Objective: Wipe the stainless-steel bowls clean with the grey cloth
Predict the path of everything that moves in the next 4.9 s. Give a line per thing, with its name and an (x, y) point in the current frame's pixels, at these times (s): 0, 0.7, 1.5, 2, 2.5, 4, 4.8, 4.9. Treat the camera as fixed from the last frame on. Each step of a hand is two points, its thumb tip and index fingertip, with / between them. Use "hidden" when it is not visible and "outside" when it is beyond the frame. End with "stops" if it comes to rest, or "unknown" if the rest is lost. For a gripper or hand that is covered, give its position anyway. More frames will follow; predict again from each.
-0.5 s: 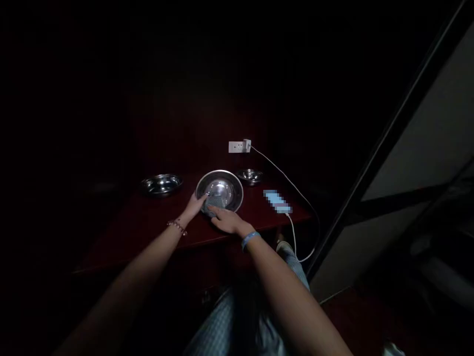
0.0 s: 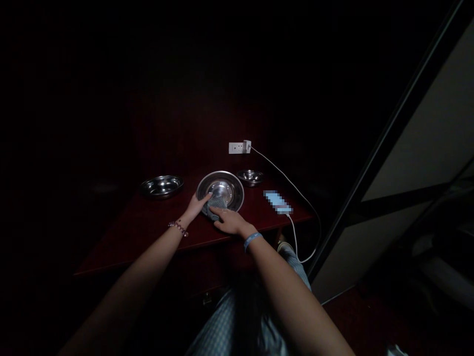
grey cloth: (213, 207) (213, 207) (213, 208) (214, 206) (214, 207) (215, 206) (217, 206) (223, 204)
right hand: (215, 223)/(209, 207) (216, 222)/(214, 196) (216, 224)/(213, 197) (214, 224)/(209, 207) (213, 224)/(211, 203) (212, 224)/(208, 208) (216, 219)/(213, 210) (219, 216)/(220, 211)

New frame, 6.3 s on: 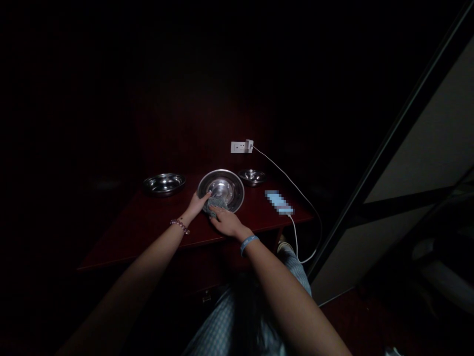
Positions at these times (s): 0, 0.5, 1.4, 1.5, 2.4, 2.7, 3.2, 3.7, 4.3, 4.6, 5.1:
grey cloth: (213, 204) (213, 207) (218, 212) (219, 212) (213, 212) (212, 210) (214, 211) (237, 203) stops
right hand: (210, 217)/(207, 206) (214, 214)/(205, 203) (233, 206)/(230, 203) (232, 207)/(229, 204) (208, 218)/(209, 207) (206, 223)/(207, 205) (209, 220)/(209, 205) (228, 211)/(228, 205) (225, 213)/(222, 204) stops

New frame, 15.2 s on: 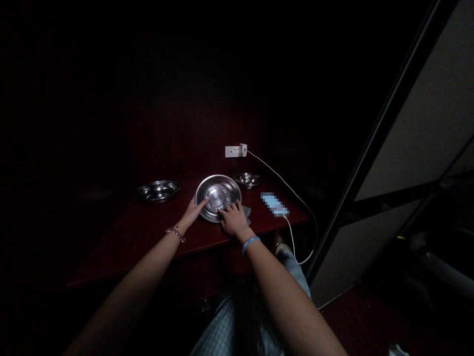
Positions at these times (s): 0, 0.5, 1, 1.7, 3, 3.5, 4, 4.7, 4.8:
grey cloth: (238, 211) (237, 212) (216, 213) (214, 216) (224, 214) (226, 210) (242, 207) stops
left hand: (209, 197)/(206, 191) (208, 197)/(206, 191) (210, 200)/(203, 189) (215, 206)/(214, 195) (212, 204)/(207, 188) (208, 204)/(206, 191) stops
right hand: (220, 219)/(218, 210) (220, 222)/(217, 212) (205, 225)/(204, 205) (203, 228)/(206, 209) (208, 217)/(214, 210) (212, 217)/(217, 216) (228, 209)/(223, 203) (225, 214)/(218, 208) (225, 214)/(218, 208)

